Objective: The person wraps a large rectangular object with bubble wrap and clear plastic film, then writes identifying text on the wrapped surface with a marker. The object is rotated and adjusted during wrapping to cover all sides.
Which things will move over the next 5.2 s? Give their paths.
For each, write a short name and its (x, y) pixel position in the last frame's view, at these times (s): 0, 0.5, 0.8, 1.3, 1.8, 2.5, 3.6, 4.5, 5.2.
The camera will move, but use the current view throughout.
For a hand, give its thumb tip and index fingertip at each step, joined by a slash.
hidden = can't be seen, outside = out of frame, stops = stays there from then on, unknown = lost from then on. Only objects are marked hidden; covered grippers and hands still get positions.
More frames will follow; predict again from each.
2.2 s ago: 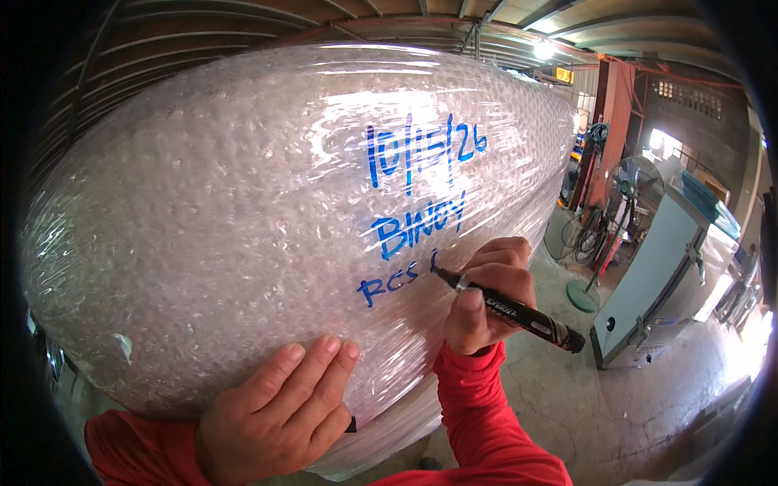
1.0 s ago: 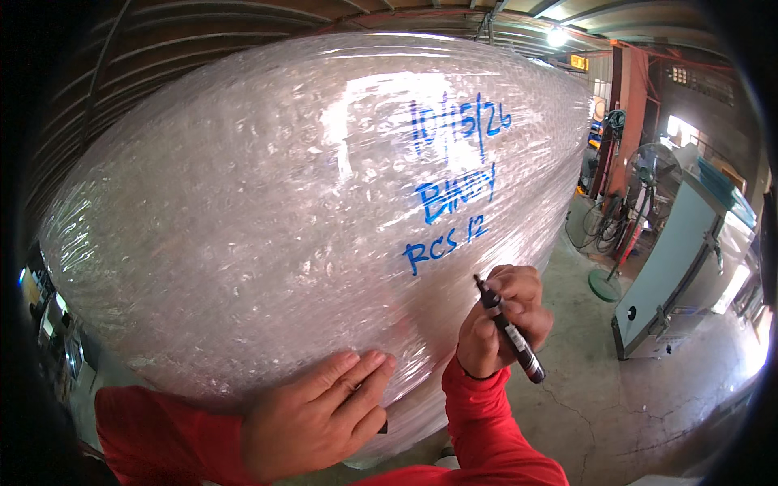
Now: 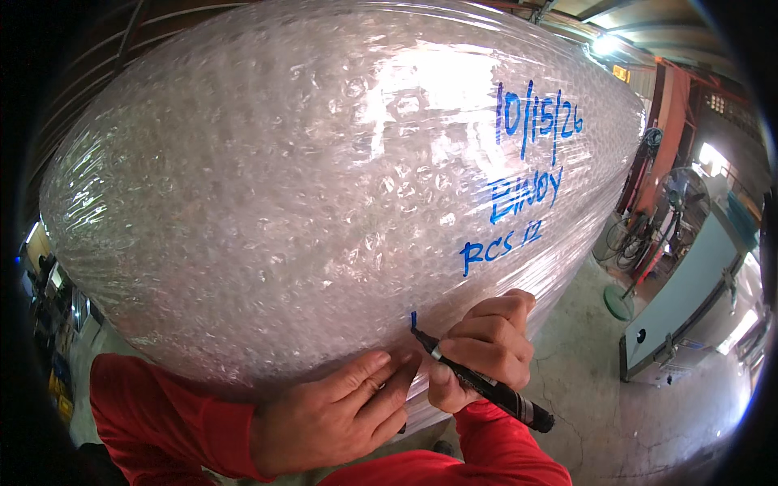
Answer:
black marker pen: (484, 383) (503, 376) (487, 376) (502, 366) (512, 357) (528, 356) (554, 353) (550, 380) (495, 461)
black marker cap: (401, 429) (400, 428) (398, 429) (397, 427) (396, 426) (394, 425) (397, 435) (395, 436) (431, 471)
left hand: (388, 417)/(375, 400) (391, 416)/(369, 406) (387, 416)/(366, 406) (385, 417)/(367, 404) (384, 416)/(370, 403) (385, 417)/(368, 403) (385, 425)/(365, 415) (399, 442)/(372, 416) outside/(441, 470)
right hand: (424, 357)/(443, 342) (439, 356)/(465, 343) (439, 353)/(459, 340) (456, 344)/(475, 330) (464, 335)/(483, 321) (484, 326)/(501, 314) (521, 336)/(532, 315) (516, 382)/(527, 350) outside/(470, 473)

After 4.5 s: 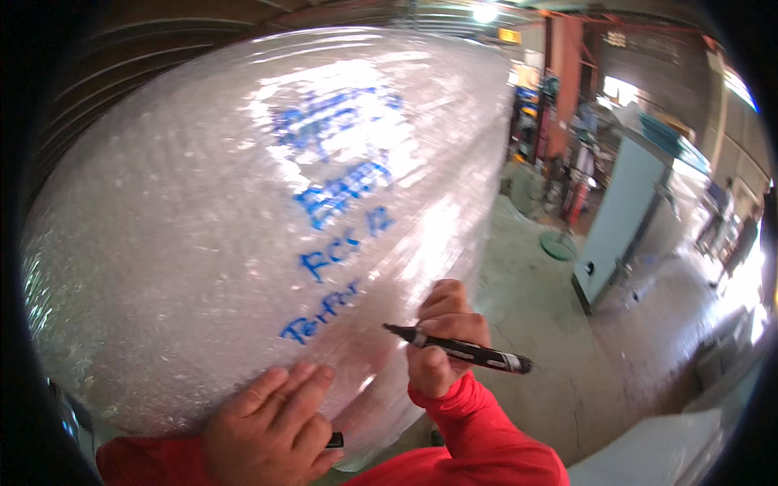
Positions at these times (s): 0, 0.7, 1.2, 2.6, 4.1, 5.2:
black marker pen: (459, 349) (453, 438) (600, 368) hidden (496, 254) (378, 474)
black marker cap: (333, 440) (391, 465) (578, 375) hidden hidden hidden
small grey-brown rag: hidden hidden hidden (388, 183) (485, 285) (398, 427)
left hand: (338, 444)/(306, 426) (415, 477)/(402, 461) (580, 382)/(572, 374) (401, 213)/(397, 216) (497, 244)/(491, 249) (375, 434)/(355, 425)
right hand: (421, 360)/(425, 326) (435, 470)/(427, 458) (584, 374)/(582, 368) (498, 203)/(499, 209) (501, 244)/(493, 263) (436, 424)/(412, 431)

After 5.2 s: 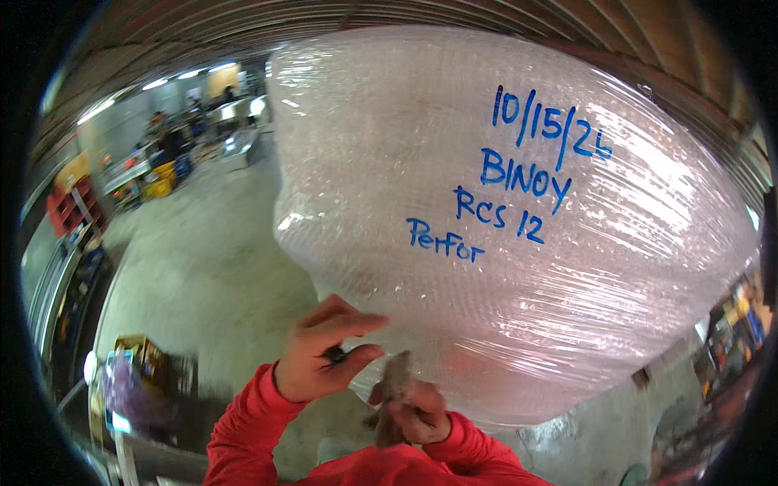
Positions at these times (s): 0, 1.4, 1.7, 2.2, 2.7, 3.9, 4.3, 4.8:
black marker pen: (334, 355) (277, 291) (283, 289) (298, 293) hidden hidden hidden hidden
small grey-brown rag: (393, 399) (457, 319) (481, 317) (464, 292) outside hidden hidden hidden
left hand: (373, 348)/(375, 325) (308, 290)/(312, 273) (314, 287)/(319, 270) (326, 289)/(332, 275) (343, 413)/(338, 408) unknown
right hand: (398, 405)/(385, 385) (436, 297)/(469, 246) (456, 300)/(497, 245) (432, 298)/(458, 240) outside unknown

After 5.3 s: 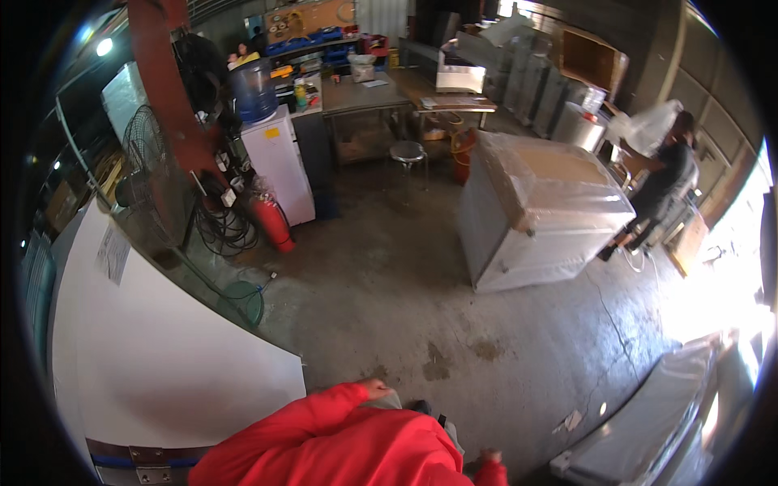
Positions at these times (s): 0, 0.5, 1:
small grey-brown rag: (457, 411) (502, 307) (477, 239)
left hand: (393, 392)/(384, 393) (360, 347)/(353, 352) (359, 225)/(355, 231)
right hand: (474, 450)/(480, 447) (502, 297)/(503, 295) (467, 230)/(470, 235)

